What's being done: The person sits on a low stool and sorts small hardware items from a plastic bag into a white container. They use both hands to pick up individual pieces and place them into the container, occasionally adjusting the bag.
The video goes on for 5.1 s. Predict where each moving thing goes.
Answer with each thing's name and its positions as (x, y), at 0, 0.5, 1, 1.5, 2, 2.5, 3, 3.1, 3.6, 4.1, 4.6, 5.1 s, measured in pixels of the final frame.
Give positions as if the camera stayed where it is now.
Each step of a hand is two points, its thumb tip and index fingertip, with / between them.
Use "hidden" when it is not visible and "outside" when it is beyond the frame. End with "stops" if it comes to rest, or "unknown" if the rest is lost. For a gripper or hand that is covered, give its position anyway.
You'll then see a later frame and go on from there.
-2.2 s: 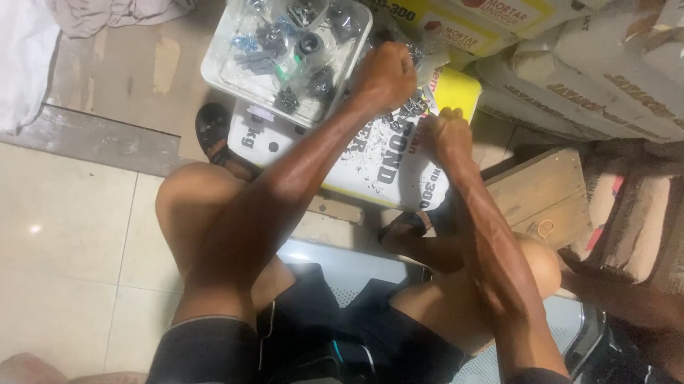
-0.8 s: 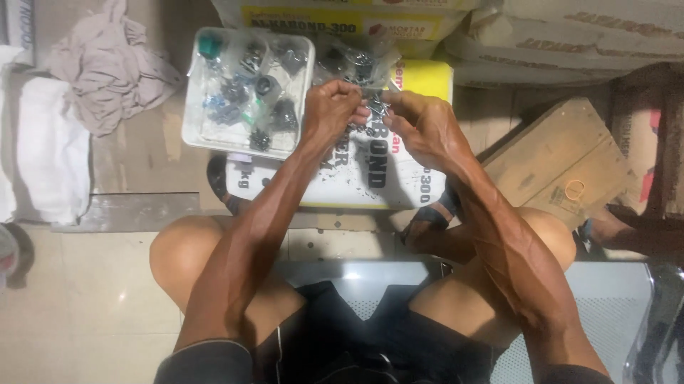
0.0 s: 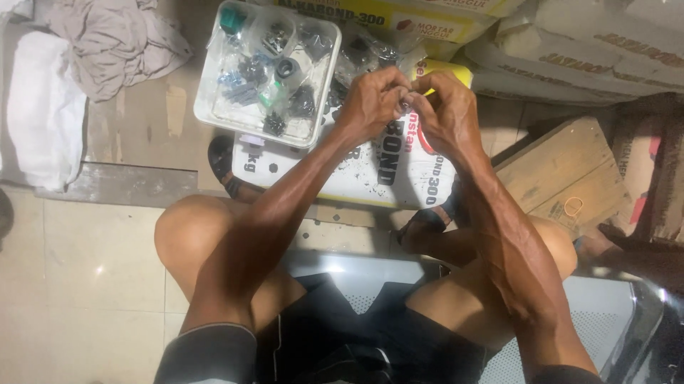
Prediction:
small metal screw: (407, 94) (378, 61) hidden hidden hidden hidden hidden hidden hidden hidden hidden hidden
left hand: (403, 88)/(407, 93) (391, 59)/(395, 65) (356, 108)/(358, 111) (354, 119)/(355, 120) (371, 116)/(369, 116) (377, 96)/(381, 88) (387, 105)/(394, 102) (388, 101)/(395, 99) (393, 106)/(392, 112) (370, 94)/(376, 88) (359, 72)/(372, 72) (353, 116)/(356, 113)
right hand: (410, 93)/(416, 94) (409, 123)/(415, 128) (403, 104)/(400, 115) (409, 101)/(407, 106) (432, 115)/(426, 101) (405, 116)/(394, 113) (397, 111)/(390, 114) (397, 105)/(392, 107) (404, 124)/(393, 114) (415, 102)/(404, 105) (397, 120)/(398, 125) (440, 114)/(442, 121)

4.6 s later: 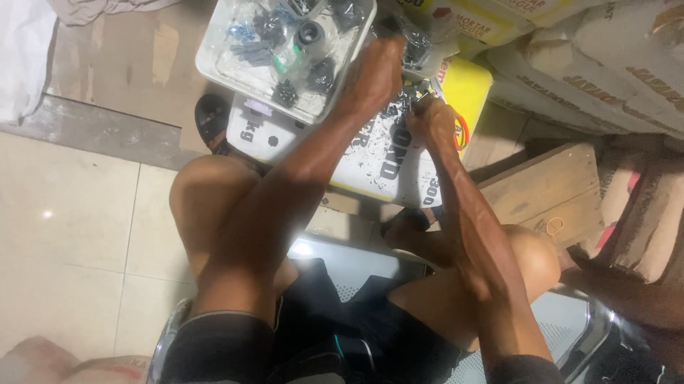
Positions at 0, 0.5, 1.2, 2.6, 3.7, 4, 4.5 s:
left hand: (392, 53)/(405, 55) (367, 98)/(370, 95) (415, 91)/(418, 91) (413, 85)/(421, 94) (382, 82)/(396, 69) (393, 86)/(396, 79) (395, 99)/(399, 77)
right hand: (412, 111)/(412, 116) (477, 117)/(479, 124) (449, 116)/(441, 122) (424, 122)/(417, 120) (426, 111)/(428, 113) (417, 92)/(420, 87) (412, 88)/(406, 96)

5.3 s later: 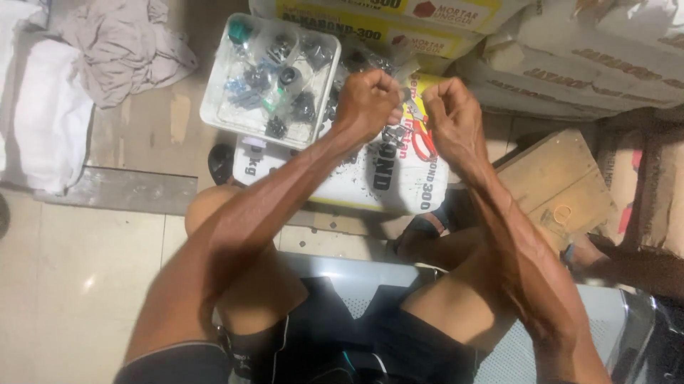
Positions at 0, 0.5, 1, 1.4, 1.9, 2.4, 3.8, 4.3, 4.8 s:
left hand: (401, 93)/(400, 94) (403, 89)/(407, 84) (410, 102)/(418, 105) (394, 81)/(396, 85) (380, 99)/(385, 102) (383, 96)/(384, 100) (394, 101)/(390, 104) (400, 83)/(398, 100) (393, 89)/(390, 85)
right hand: (429, 92)/(431, 104) (427, 90)/(420, 95) (423, 97)/(416, 81) (407, 88)/(403, 81) (379, 119)/(380, 119) (408, 118)/(408, 127) (403, 134)/(404, 138) (410, 90)/(409, 95) (408, 91)/(407, 98)

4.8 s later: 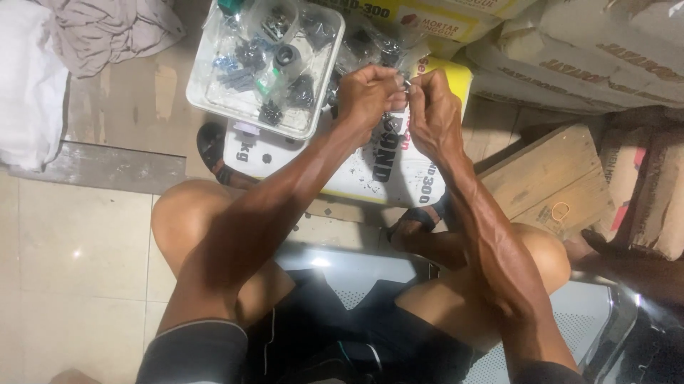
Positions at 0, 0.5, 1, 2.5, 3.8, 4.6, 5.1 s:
left hand: (401, 81)/(398, 75) (396, 89)/(403, 98) (408, 96)/(417, 90) (396, 94)/(398, 96) (386, 85)/(391, 94) (358, 102)/(364, 109) (373, 89)/(377, 101)
right hand: (418, 85)/(416, 93) (417, 87)/(420, 95) (419, 96)/(410, 86) (417, 129)/(412, 128) (409, 85)/(404, 90) (415, 121)/(408, 130) (383, 133)/(384, 135)

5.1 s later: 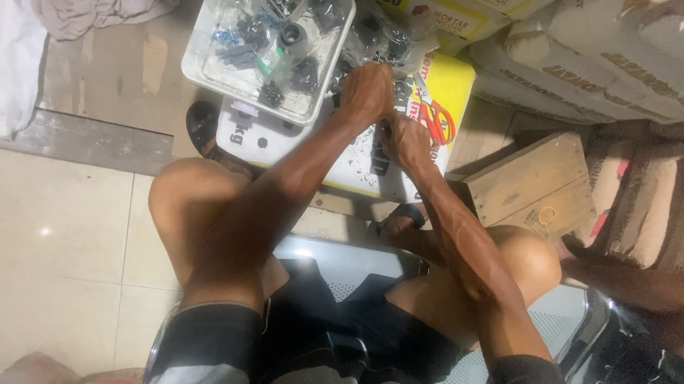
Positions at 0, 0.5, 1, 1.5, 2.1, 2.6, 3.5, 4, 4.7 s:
small metal screw: hidden (444, 102) (431, 105) (419, 94) (409, 102) hidden hidden hidden hidden
small metal screw: hidden hidden hidden hidden hidden hidden (438, 74) (430, 72) (428, 91)
left hand: (382, 79)/(384, 92) (428, 102)/(428, 108) (404, 116)/(402, 117) (401, 95)/(403, 103) (395, 81)/(397, 101) (388, 71)/(391, 72) (440, 73)/(436, 74) (433, 79)/(426, 79) (417, 99)/(417, 102)
right hand: (388, 125)/(388, 127) (461, 104)/(463, 102) (449, 123)/(450, 109) (431, 103)/(425, 99) (423, 107)/(419, 108) (418, 110)/(412, 119) (441, 86)/(438, 97) (431, 87)/(432, 96) (416, 90)/(419, 95)

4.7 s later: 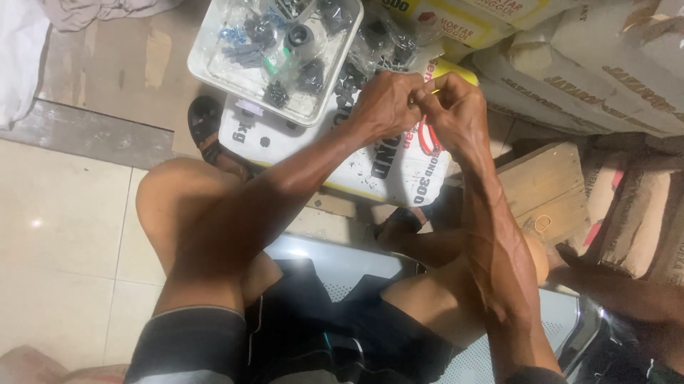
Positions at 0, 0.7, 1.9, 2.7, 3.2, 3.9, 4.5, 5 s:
small metal screw: hidden hidden (442, 99) (435, 84) (417, 98) hidden hidden hidden
left hand: (420, 101)/(419, 104) (372, 81)/(380, 102) (406, 80)/(402, 96) (437, 84)/(418, 81) (409, 87)/(412, 82) (395, 65)/(399, 72) (407, 61)/(409, 80) (435, 111)/(419, 124)
right hand: (420, 91)/(422, 96) (416, 118)/(410, 118) (447, 102)/(451, 97) (444, 84)/(445, 91) (420, 104)/(416, 108) (420, 117)/(419, 129) (403, 111)/(403, 120) (472, 123)/(475, 122)

